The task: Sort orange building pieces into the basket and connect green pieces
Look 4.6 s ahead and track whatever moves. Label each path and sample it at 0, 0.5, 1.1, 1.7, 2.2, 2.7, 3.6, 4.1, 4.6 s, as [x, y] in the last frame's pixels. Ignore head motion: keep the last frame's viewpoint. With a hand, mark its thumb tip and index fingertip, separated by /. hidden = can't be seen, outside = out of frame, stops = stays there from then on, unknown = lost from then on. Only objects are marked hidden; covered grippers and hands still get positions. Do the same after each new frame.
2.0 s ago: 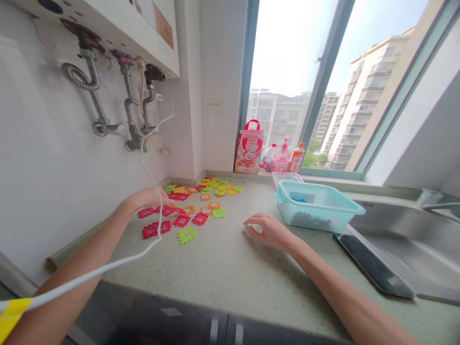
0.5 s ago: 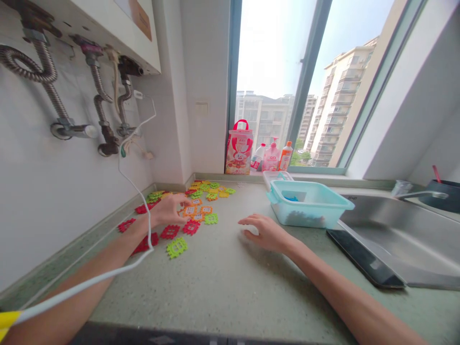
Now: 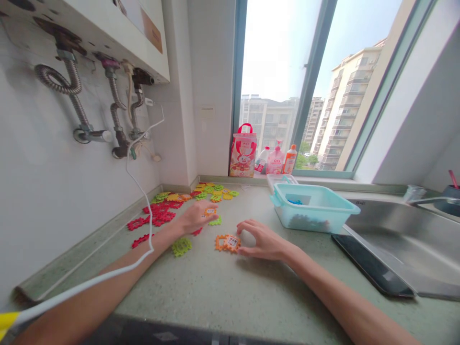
orange window-frame pieces: [228, 243] [226, 242] [226, 244] [234, 244] [237, 243] stops
stack of orange tiles: [180, 197] [184, 199] [192, 202] [188, 204] [191, 208] [189, 208] [193, 210] [193, 210] [204, 219]
left hand: [217, 217]/[219, 209] [189, 204]/[186, 199] [189, 205]/[193, 204] [191, 207]/[190, 198] [195, 213]/[195, 203] [194, 212]/[195, 206] [191, 212]/[194, 204] [193, 215]/[192, 206] [201, 227]/[205, 214]
right hand: [239, 252]/[237, 236] [234, 248]/[226, 242] [229, 252]/[224, 247] [238, 253]/[231, 241] [239, 251]/[234, 238] stops

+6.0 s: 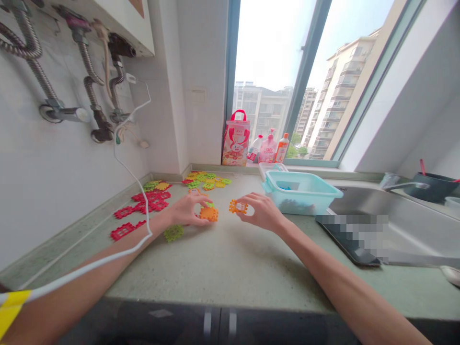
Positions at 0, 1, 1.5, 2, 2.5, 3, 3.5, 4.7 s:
orange window-frame pieces: [238, 206] [300, 186] hidden hidden hidden hidden hidden hidden
stack of orange tiles: [208, 215] [220, 223] [220, 223] [220, 223] [219, 223] [220, 224] [220, 224] [296, 179]
orange frame tiles: [193, 193] [193, 193] [193, 193] [193, 193] [193, 193] [197, 196] [202, 197] [198, 198]
right hand: [239, 212]/[236, 205] [300, 185]/[308, 186] [261, 192]/[256, 188] [232, 232]/[227, 209] [223, 235]/[216, 217] [224, 236]/[221, 220] [223, 235]/[219, 220] [293, 182]/[301, 178]

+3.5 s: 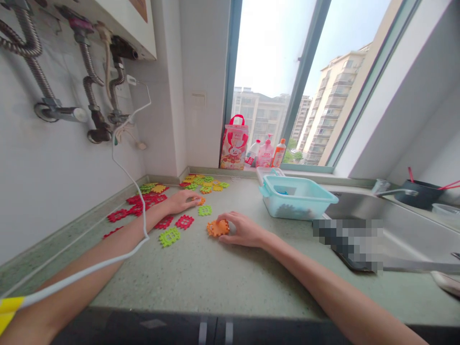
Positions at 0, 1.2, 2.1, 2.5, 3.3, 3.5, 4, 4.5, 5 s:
stack of orange tiles: [218, 228] [293, 184] hidden hidden hidden hidden hidden hidden hidden
orange frame tiles: [201, 201] [197, 202] [218, 220] [241, 202] [292, 189] [289, 190] hidden hidden hidden
green frame tile: [205, 210] [205, 210] [205, 210] [205, 210] hidden hidden hidden [224, 208] [221, 211]
left hand: [200, 203]/[201, 200] [197, 203]/[195, 197] [214, 226]/[216, 202] [217, 220]/[220, 206] [204, 205]/[205, 202] [209, 205]/[207, 197] [213, 201]/[211, 191] [217, 218]/[222, 216] [212, 217]/[224, 211]
right hand: [220, 240]/[217, 224] [290, 187]/[298, 183] [232, 228]/[224, 214] [248, 203]/[241, 200] [292, 189]/[292, 187] [287, 188]/[290, 191] [265, 191]/[262, 191] [235, 223]/[231, 206] [229, 226]/[226, 205]

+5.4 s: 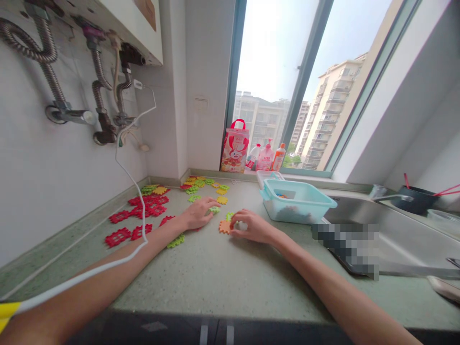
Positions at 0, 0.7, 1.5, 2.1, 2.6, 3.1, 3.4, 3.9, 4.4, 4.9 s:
single orange tile: [225, 227] [224, 232] [289, 189] hidden hidden hidden hidden hidden hidden hidden
green window tile: [176, 241] [176, 241] [176, 241] [176, 241] [231, 229] [240, 215] stops
left hand: [211, 213]/[221, 208] [213, 215]/[219, 211] [180, 190]/[176, 192] [156, 259]/[171, 238] [214, 234]/[223, 220] [214, 208]/[207, 190] [190, 193]/[183, 183] [156, 194]/[149, 189] stops
right hand: [230, 234]/[229, 229] [230, 241]/[230, 236] [289, 189]/[290, 192] [272, 193]/[270, 191] [230, 236]/[225, 229] [241, 227]/[237, 218] stops

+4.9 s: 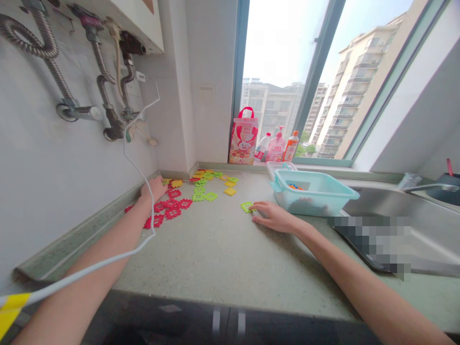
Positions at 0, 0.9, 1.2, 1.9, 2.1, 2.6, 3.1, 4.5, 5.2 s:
green window tile: [247, 206] [247, 207] [248, 208] [247, 206] [247, 206] [247, 208] [247, 205] [258, 211] [257, 222]
bunch of green tiles: hidden [175, 173] [232, 214] [240, 218] stops
green lattice tiles: hidden hidden hidden hidden hidden hidden hidden [214, 234] [215, 224]
left hand: [168, 184]/[163, 182] [181, 175]/[176, 173] [230, 216]/[231, 210] [215, 187]/[208, 181] [215, 184]/[205, 179] [215, 187]/[204, 178] [212, 186]/[202, 176] [225, 216]/[228, 208] [213, 233]/[214, 221]
right hand: [253, 218]/[248, 211] [254, 219]/[248, 211] [254, 219]/[248, 211] [253, 219]/[247, 211] [253, 218]/[247, 211] [253, 218]/[247, 211] [252, 218]/[247, 210] [257, 215]/[257, 211] [253, 228]/[255, 218]

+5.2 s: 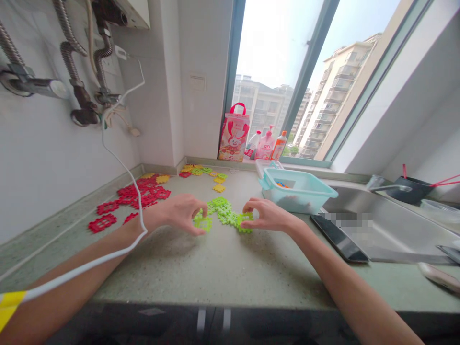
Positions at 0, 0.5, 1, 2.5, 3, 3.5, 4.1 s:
green window tile: [245, 219] [246, 221] [238, 217] [239, 210] [240, 210] [230, 218] [229, 225]
bunch of green tiles: [229, 217] [229, 217] [229, 217] [229, 217] [229, 217] [223, 221] [221, 227]
green lattice tiles: [203, 222] [202, 210] [197, 205] hidden [205, 212] [215, 221] [216, 228]
left hand: [200, 231]/[202, 218] [202, 219]/[193, 210] [191, 212]/[190, 201] unknown
right hand: [241, 225]/[243, 216] [247, 232]/[241, 218] [235, 224]/[235, 213] [237, 219]/[234, 205] [237, 218]/[235, 203] [229, 227]/[225, 210] [226, 238]/[219, 216]

